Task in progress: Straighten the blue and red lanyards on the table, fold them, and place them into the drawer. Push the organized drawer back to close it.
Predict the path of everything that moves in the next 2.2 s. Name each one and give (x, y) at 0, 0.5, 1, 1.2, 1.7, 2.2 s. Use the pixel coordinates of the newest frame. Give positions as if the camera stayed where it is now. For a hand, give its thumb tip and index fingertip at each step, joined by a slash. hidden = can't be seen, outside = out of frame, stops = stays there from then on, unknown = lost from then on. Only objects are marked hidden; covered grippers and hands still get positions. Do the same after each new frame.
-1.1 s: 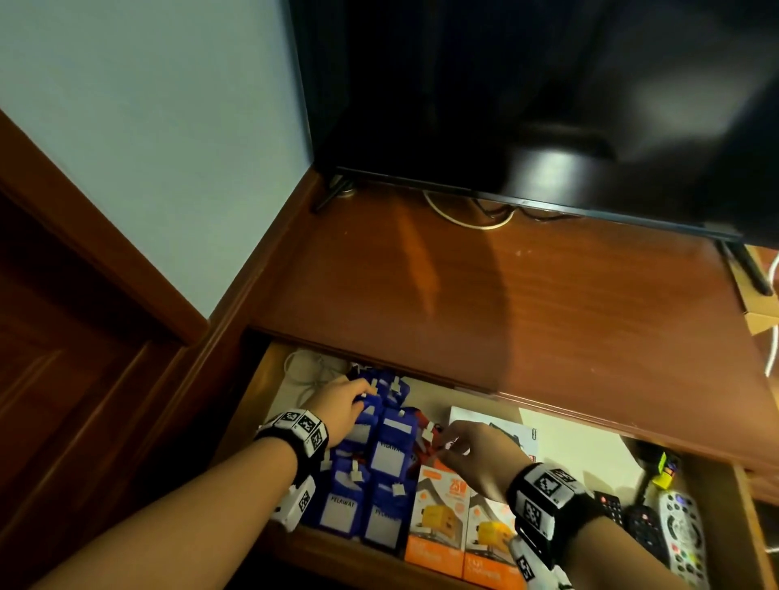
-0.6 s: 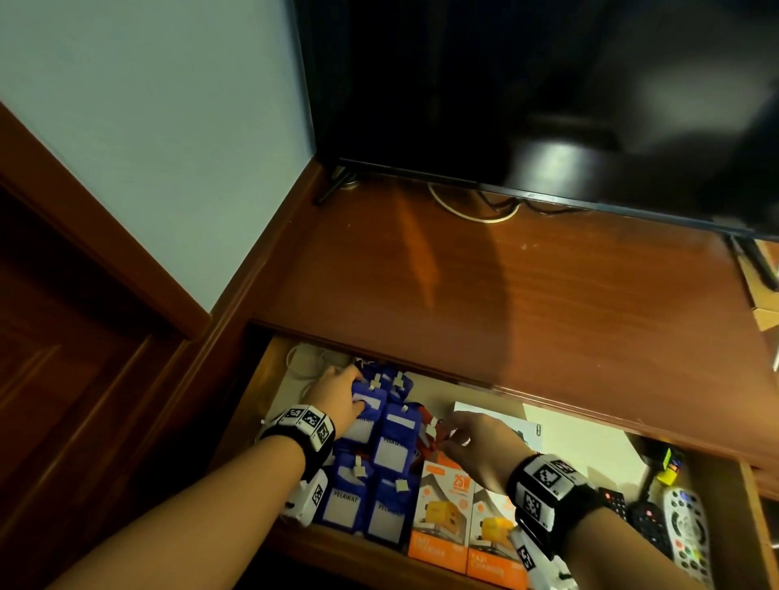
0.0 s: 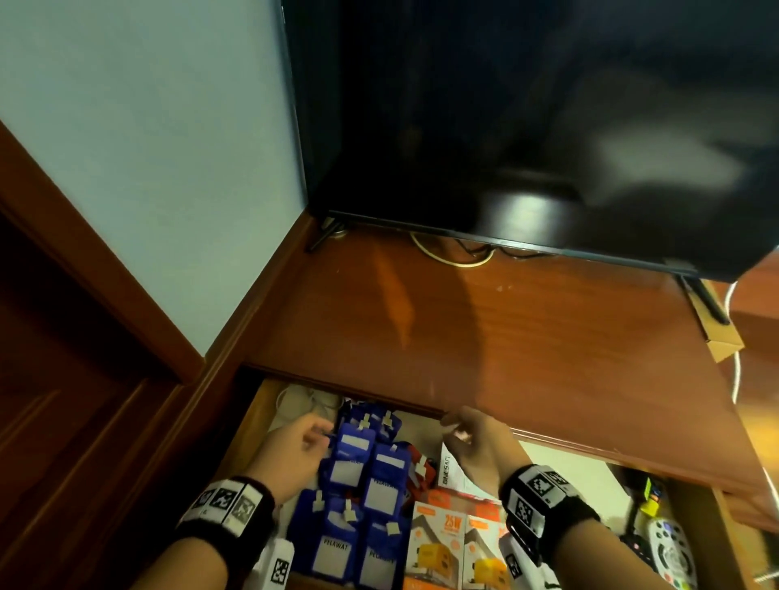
wooden drawer: (477, 517) (477, 517) (478, 541) (477, 544) (491, 506) (494, 468)
left hand: (325, 436)/(335, 429) (294, 455)/(285, 468) outside/(242, 578) outside/(263, 547) (272, 531)/(283, 490) (309, 450)/(319, 357)
right hand: (444, 431)/(439, 423) (465, 465)/(481, 470) outside outside outside/(586, 559) (576, 510)/(615, 433)

